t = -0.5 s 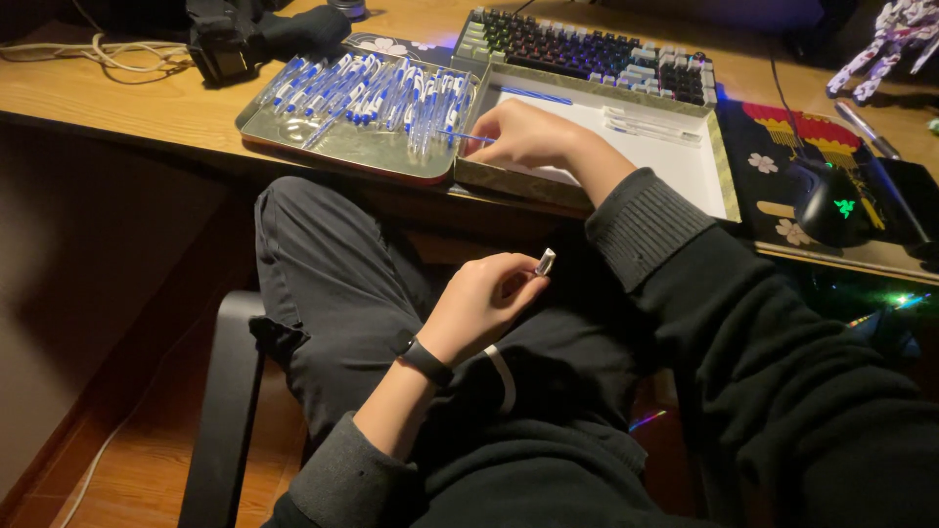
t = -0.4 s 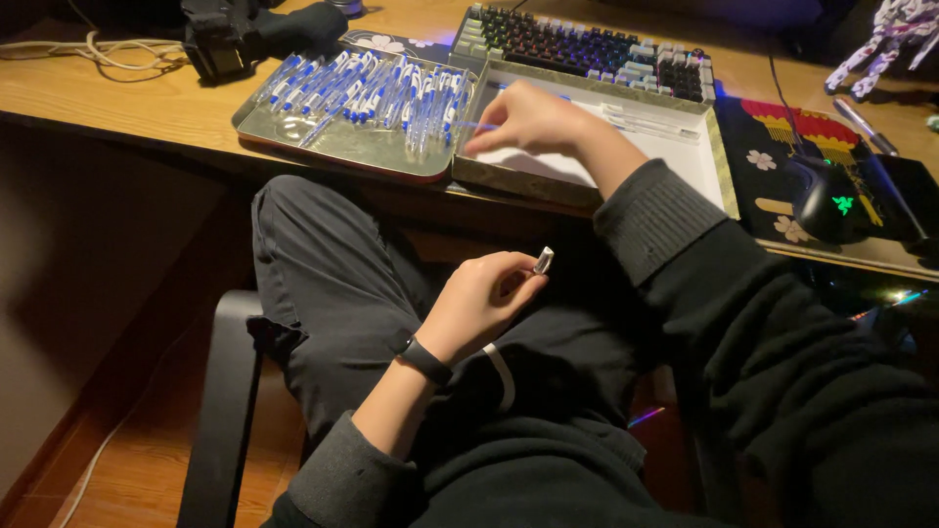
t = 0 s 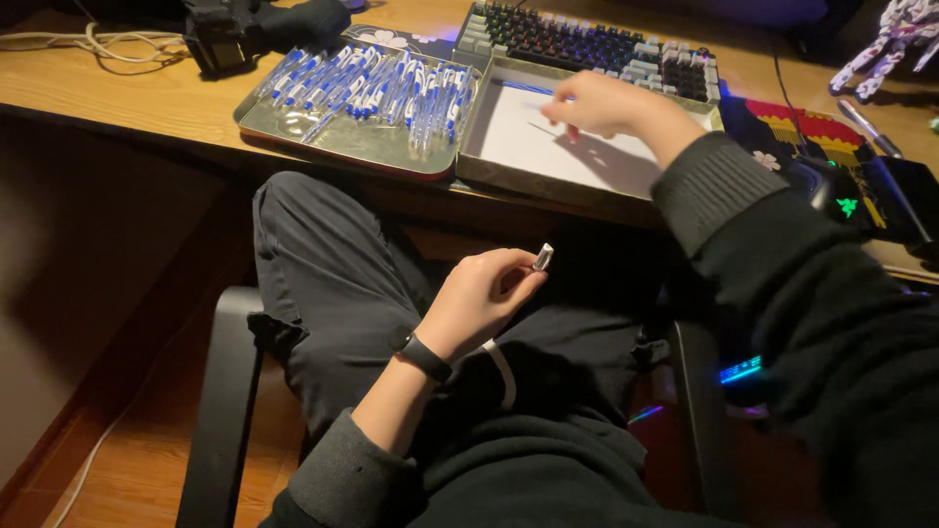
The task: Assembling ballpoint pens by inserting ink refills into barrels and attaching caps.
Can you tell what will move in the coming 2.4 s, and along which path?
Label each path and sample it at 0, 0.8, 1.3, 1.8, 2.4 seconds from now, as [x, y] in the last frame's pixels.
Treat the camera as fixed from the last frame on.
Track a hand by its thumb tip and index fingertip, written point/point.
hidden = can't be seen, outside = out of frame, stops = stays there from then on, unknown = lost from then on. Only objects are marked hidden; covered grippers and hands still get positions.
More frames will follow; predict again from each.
blue ink refill: [552, 107] [644, 128] [647, 127] [654, 124] [657, 79]
left hand: [540, 281]/[541, 274] [550, 290]/[547, 287] [544, 287]/[544, 283] [545, 289]/[546, 286] [539, 262]/[545, 222]
right hand: [545, 111]/[553, 128] [657, 134]/[660, 140] [658, 137]/[665, 141] [672, 136]/[674, 138] [644, 92]/[637, 107]

